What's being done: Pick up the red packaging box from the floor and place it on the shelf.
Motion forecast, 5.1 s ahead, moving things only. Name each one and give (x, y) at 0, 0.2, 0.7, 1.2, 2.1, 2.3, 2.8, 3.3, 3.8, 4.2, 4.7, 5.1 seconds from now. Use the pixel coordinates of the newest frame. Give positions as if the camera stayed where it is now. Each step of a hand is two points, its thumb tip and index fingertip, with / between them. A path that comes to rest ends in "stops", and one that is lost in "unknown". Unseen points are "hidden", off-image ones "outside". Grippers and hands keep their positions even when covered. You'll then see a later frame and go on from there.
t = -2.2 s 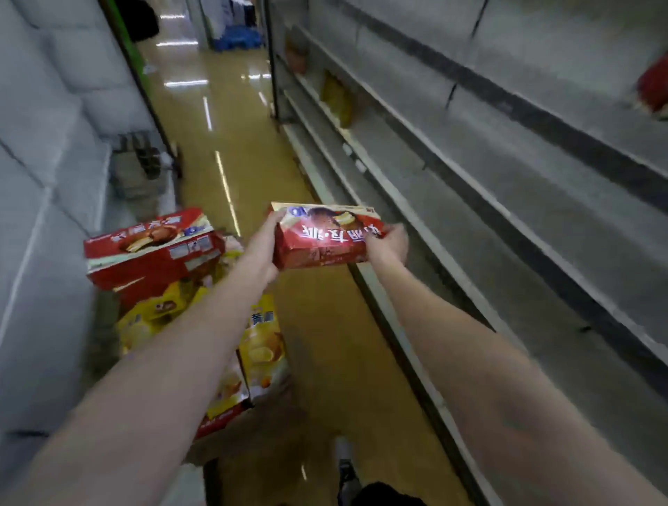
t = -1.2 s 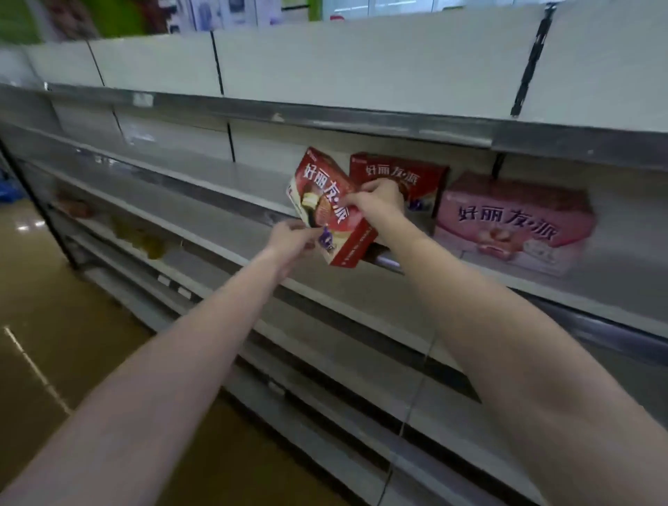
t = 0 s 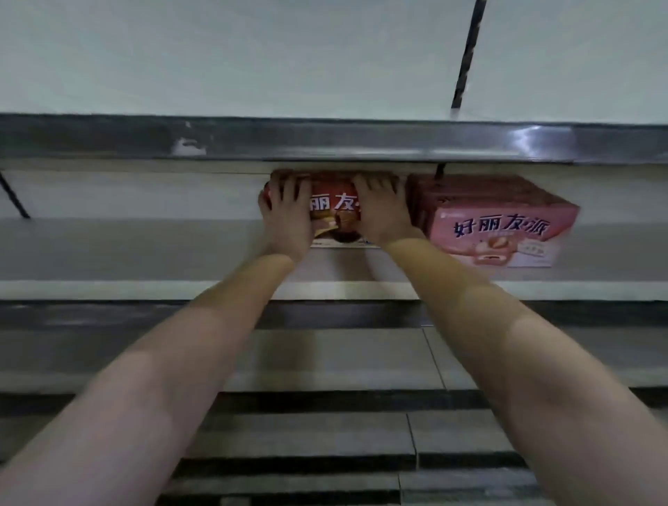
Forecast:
red Choco Pie box: (334, 212) (333, 213) (352, 202) stops
red Choco Pie box: hidden hidden hidden hidden hidden hidden hidden hidden hidden hidden (107, 273) (186, 250)
red Choco Pie box: hidden hidden hidden hidden hidden hidden hidden hidden hidden outside (288, 221) (319, 216)
left hand: (326, 225)/(305, 185) (328, 225)/(305, 185) (270, 255)/(254, 232) outside unknown
right hand: (348, 224)/(357, 182) (344, 227)/(357, 180) (308, 241)/(292, 217) outside unknown

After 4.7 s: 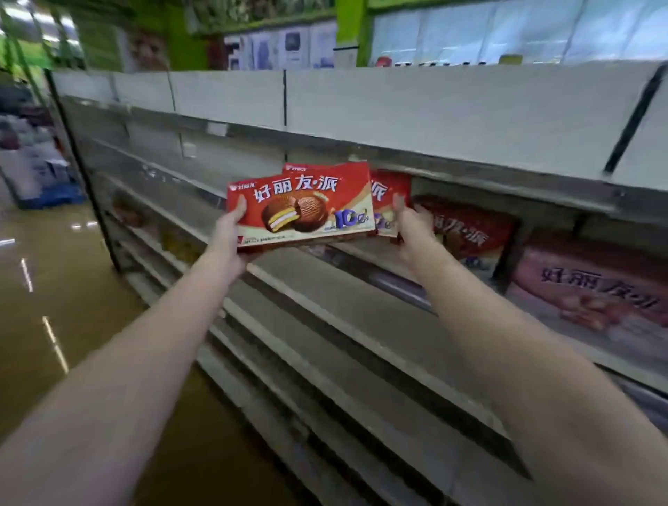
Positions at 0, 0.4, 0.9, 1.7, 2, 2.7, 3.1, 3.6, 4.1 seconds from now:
red Choco Pie box: (303, 206) (339, 213) (319, 198) (297, 202) (301, 206) (322, 212) (341, 218) (354, 227) (365, 229)
red Choco Pie box: (384, 203) (418, 217) (385, 216) (368, 218) (374, 221) (435, 245) (436, 224) (404, 211) (414, 212)
left hand: (250, 196)/(265, 209) (300, 197)/(310, 206) (294, 179)/(307, 185) (282, 189)/(286, 186) (285, 197)/(290, 190) (322, 216)/(347, 213) (351, 221)/(372, 221) (364, 231)/(380, 224) (389, 239)/(392, 230)
right hand: (397, 196)/(405, 202) (426, 213)/(442, 213) (388, 218)/(404, 218) (387, 227)/(403, 220) (391, 232)/(403, 226) (439, 260)/(447, 250) (476, 258)/(471, 253) (448, 224)/(455, 241) (477, 235)/(473, 248)

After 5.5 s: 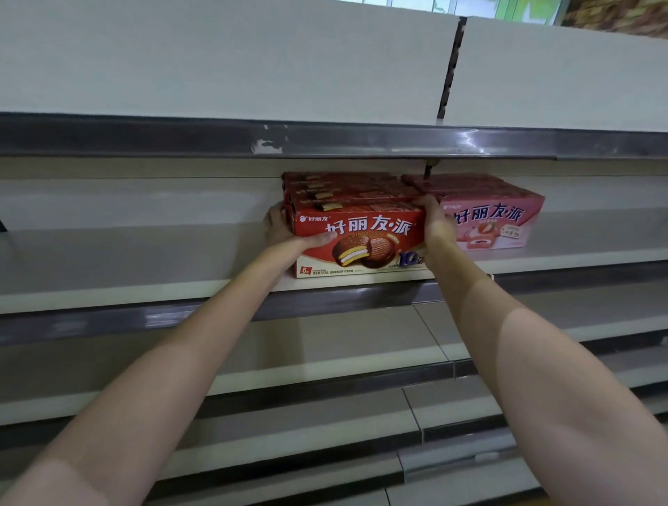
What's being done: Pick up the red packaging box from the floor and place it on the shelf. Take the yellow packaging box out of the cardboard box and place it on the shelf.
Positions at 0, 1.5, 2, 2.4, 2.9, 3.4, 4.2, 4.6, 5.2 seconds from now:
red Choco Pie box: (360, 240) (334, 255) stops
red Choco Pie box: (353, 197) (341, 218) stops
left hand: (340, 235)/(292, 205) (229, 258)/(234, 255) outside outside outside unknown
right hand: (412, 200)/(415, 213) (252, 226)/(255, 223) (37, 307)/(46, 313) outside outside unknown

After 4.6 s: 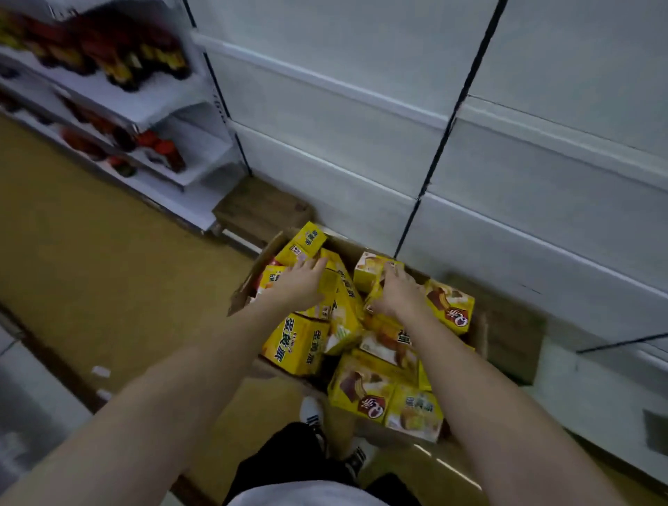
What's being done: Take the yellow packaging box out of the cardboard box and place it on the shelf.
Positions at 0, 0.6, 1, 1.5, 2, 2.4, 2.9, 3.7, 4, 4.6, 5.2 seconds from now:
small yellow Q cake box: (318, 292) (311, 296) (319, 231) (191, 290) hidden hidden hidden hidden hidden hidden hidden
small yellow Q cake box: (384, 294) (374, 295) (364, 262) (243, 291) hidden hidden hidden hidden hidden hidden hidden
left hand: (323, 297)/(324, 256) (306, 302)/(339, 266) (321, 243)/(309, 215) (196, 275)/(178, 280) unknown
right hand: (371, 307)/(388, 261) (350, 301)/(383, 261) (349, 240)/(369, 232) (213, 272)/(226, 245) unknown

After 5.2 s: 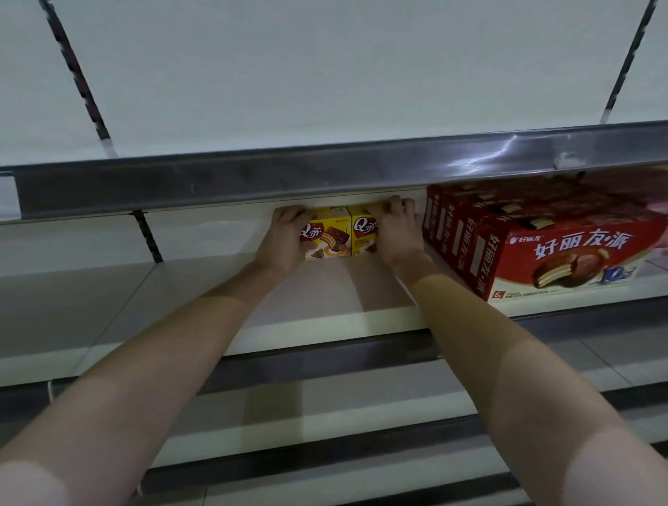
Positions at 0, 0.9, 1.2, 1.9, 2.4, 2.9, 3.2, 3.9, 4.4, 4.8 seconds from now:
small yellow Q cake box: (325, 235) (345, 235) (318, 242) stops
small yellow Q cake box: (367, 231) (385, 229) (378, 237) stops
left hand: (310, 246)/(308, 214) (328, 231)/(330, 222) (369, 264)/(376, 265) outside unknown
right hand: (385, 228)/(370, 207) (395, 241)/(388, 219) (402, 247)/(405, 252) outside unknown

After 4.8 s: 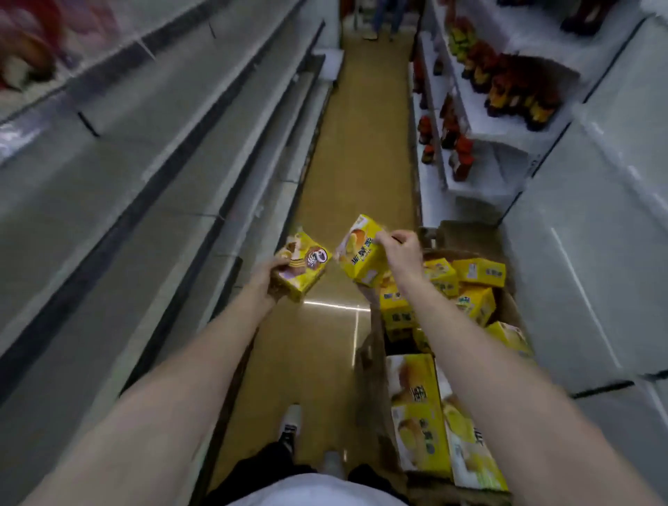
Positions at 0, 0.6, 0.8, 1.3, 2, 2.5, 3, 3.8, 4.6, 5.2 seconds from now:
small yellow Q cake box: (303, 264) (91, 254) (37, 244) (13, 199) outside outside outside outside outside outside
small yellow egg-yolk pie box: (363, 250) (169, 222) (117, 204) (41, 117) outside outside outside outside outside outside
left hand: (293, 264)/(296, 263) (100, 258)/(112, 251) (57, 253)/(69, 242) (24, 193)/(43, 194) outside outside outside outside outside outside
right hand: (373, 235)/(388, 235) (155, 183)/(177, 203) (91, 159)/(106, 191) (65, 127)/(26, 84) outside outside outside outside outside outside

